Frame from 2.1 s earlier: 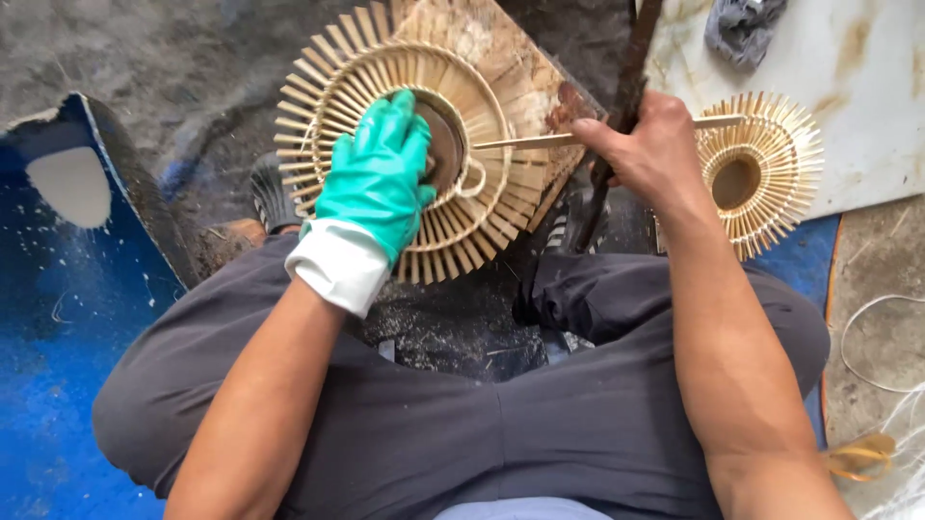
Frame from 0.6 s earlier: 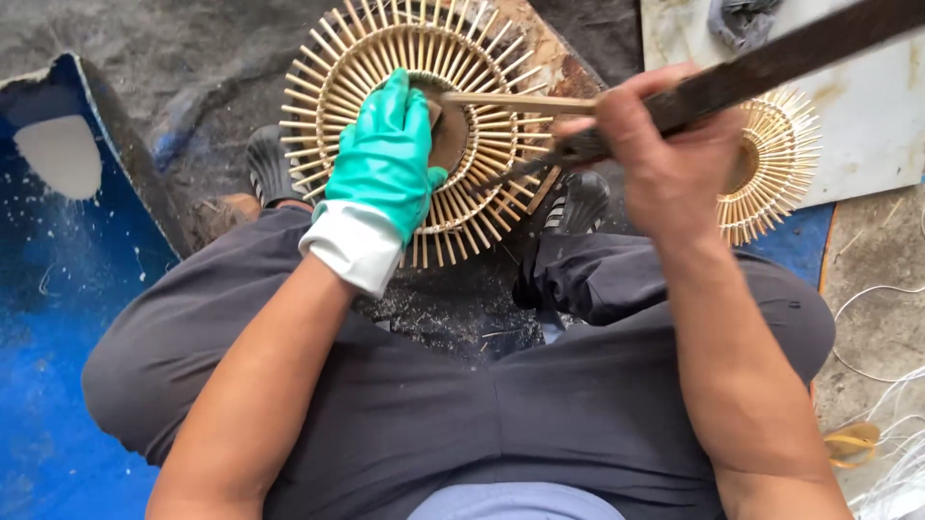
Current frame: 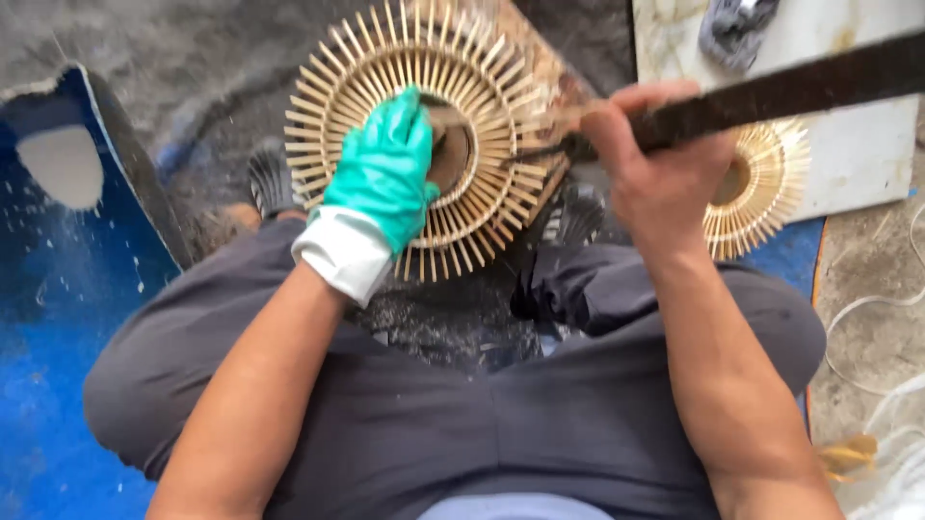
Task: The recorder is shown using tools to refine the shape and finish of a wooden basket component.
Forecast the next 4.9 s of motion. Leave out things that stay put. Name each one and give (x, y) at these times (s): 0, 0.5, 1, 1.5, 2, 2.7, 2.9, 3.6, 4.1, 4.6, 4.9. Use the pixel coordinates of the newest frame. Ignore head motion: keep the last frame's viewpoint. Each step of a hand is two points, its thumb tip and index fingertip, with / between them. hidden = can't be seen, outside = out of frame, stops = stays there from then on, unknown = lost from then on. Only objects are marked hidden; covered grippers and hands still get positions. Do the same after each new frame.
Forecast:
large spoked bamboo basket frame: (421, 142) (418, 140) (413, 144) (411, 143) (406, 147) (416, 133) (416, 133) (420, 135) (401, 135) (415, 148) (414, 147)
long dark metal blade tool: (723, 108) (663, 114) (618, 117) (607, 110) (642, 86) (539, 85) (519, 42) stops
thin flat bamboo stick: (556, 116) (622, 129) (593, 140) (586, 123) (572, 68) (560, 155) (540, 157) stops
round wooden mold with handle: (445, 149) (449, 146) (446, 152) (437, 154) (408, 157) (419, 145) (419, 145) (422, 142) (402, 140) (419, 150) (401, 153)
left hand: (435, 190)/(429, 119) (449, 197)/(436, 124) (440, 201)/(439, 129) (442, 201)/(422, 116) (357, 153)/(332, 92) (311, 175)/(284, 154) (380, 190)/(316, 136) (424, 196)/(354, 144) (374, 121)/(366, 64) (359, 157)/(373, 106) (376, 174)/(363, 121)
right hand: (596, 111)/(619, 117) (616, 119)/(636, 128) (577, 134)/(598, 136) (568, 116)/(593, 122) (602, 85)/(604, 111) (538, 110)/(538, 111) (551, 37)/(551, 61) (402, 97)/(437, 85) (452, 155)/(470, 173) (459, 113)/(474, 124) (471, 106)/(483, 120)

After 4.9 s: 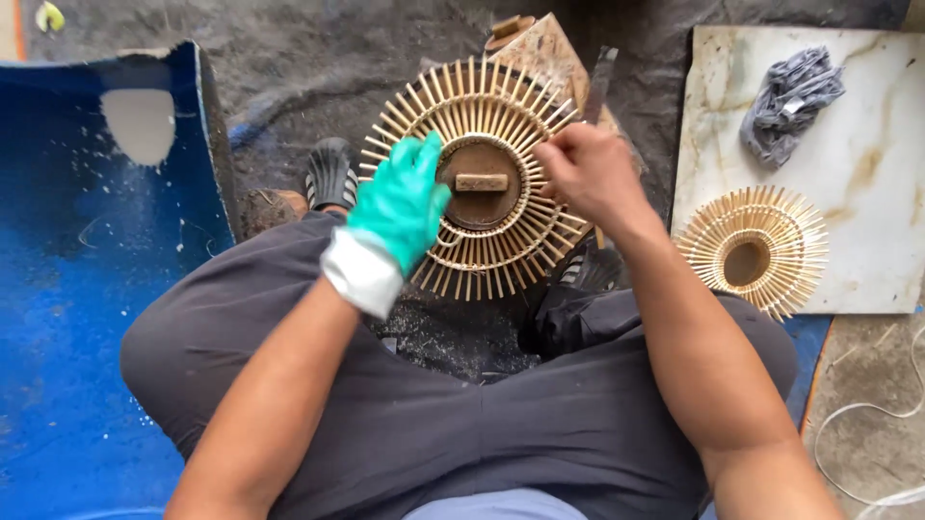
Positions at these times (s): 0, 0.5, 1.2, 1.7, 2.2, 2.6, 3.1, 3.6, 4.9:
large spoked bamboo basket frame: (478, 178) (483, 186) (472, 168) (455, 159) (449, 166) (453, 169) (451, 171) (456, 182) (450, 187)
long dark metal blade tool: (597, 90) (597, 90) (597, 90) (597, 90) (572, 116) (584, 114) (697, 266) (596, 354) (578, 347)
left hand: (439, 195)/(438, 147) (436, 287)/(489, 240) (365, 187)/(359, 159) (484, 199)/(469, 109) (479, 224)/(480, 150) (485, 228)/(468, 135) (489, 220)/(467, 125) (467, 233)/(494, 153) (466, 239)/(489, 152)
right hand: (540, 153)/(547, 166) (699, 136)/(684, 154) (563, 174)/(564, 170) (542, 152)/(549, 151) (558, 175)/(573, 181) (587, 146)/(569, 158) (719, 304)/(699, 288) (611, 324)/(585, 328) (589, 325)/(573, 327)

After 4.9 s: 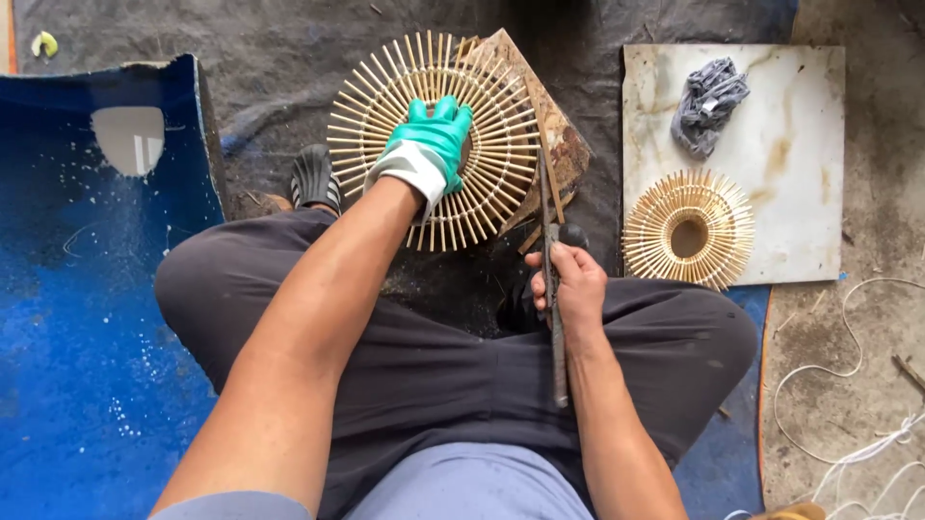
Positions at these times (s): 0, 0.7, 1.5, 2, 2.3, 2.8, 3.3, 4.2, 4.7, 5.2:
large spoked bamboo basket frame: (435, 142) (435, 138) (435, 140) (435, 137) (438, 135) (439, 130) (443, 138) (450, 131) (454, 136) (455, 139)
round wooden mold with handle: (462, 146) (462, 142) (463, 145) (465, 142) (468, 141) (467, 134) (471, 140) (479, 136) (481, 142) (484, 143)
left hand: (450, 185)/(465, 111) (463, 191)/(458, 107) (444, 197)/(470, 114) (454, 184)/(470, 117) (448, 189)/(467, 106) (465, 178)/(476, 112) (456, 177)/(476, 103) (464, 182)/(492, 117) (478, 184)/(480, 101) (484, 184)/(490, 123)

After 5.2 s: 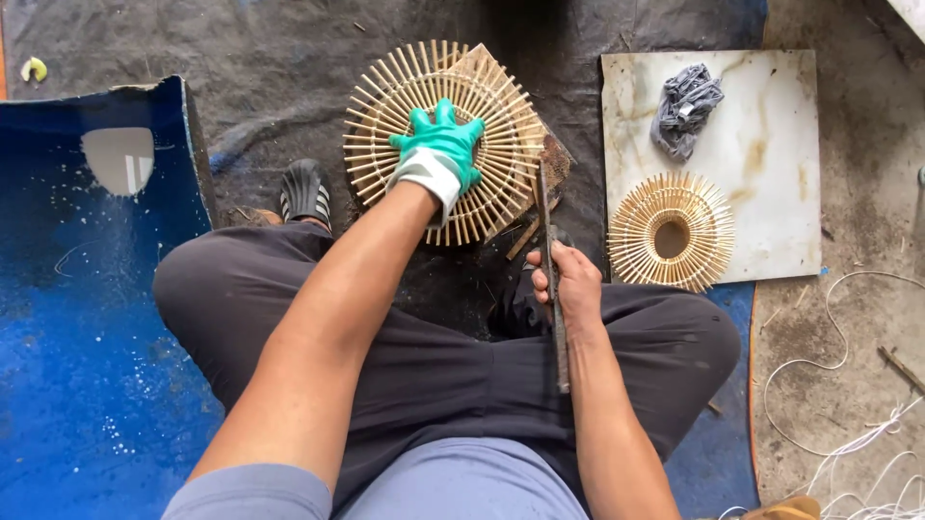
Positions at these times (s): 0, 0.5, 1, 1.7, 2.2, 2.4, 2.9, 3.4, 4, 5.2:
left hand: (474, 186)/(477, 127) (473, 192)/(469, 118) (476, 189)/(478, 126) (467, 193)/(471, 127) (473, 192)/(478, 127) (472, 199)/(479, 133) (470, 190)/(478, 142) (462, 193)/(470, 124) (464, 193)/(472, 130) (460, 190)/(450, 115)

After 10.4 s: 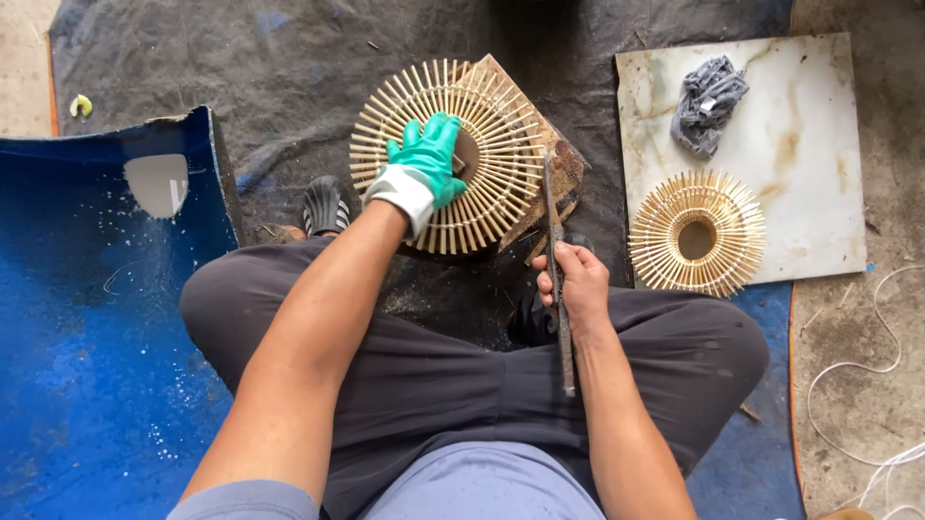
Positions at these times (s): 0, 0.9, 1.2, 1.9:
large spoked bamboo basket frame: (448, 156) (446, 167) (450, 165) (460, 179)
long dark metal blade tool: (558, 274) (557, 284) (557, 282) (539, 267)
round wooden mold with handle: (461, 155) (456, 175) (456, 190) (456, 190)
left hand: (462, 196)/(464, 127) (438, 207)/(463, 168) (392, 197)/(352, 164) (377, 192)/(378, 176)
right hand: (562, 242)/(553, 252) (564, 251)/(555, 261) (570, 249)/(553, 260) (534, 233)/(533, 227)

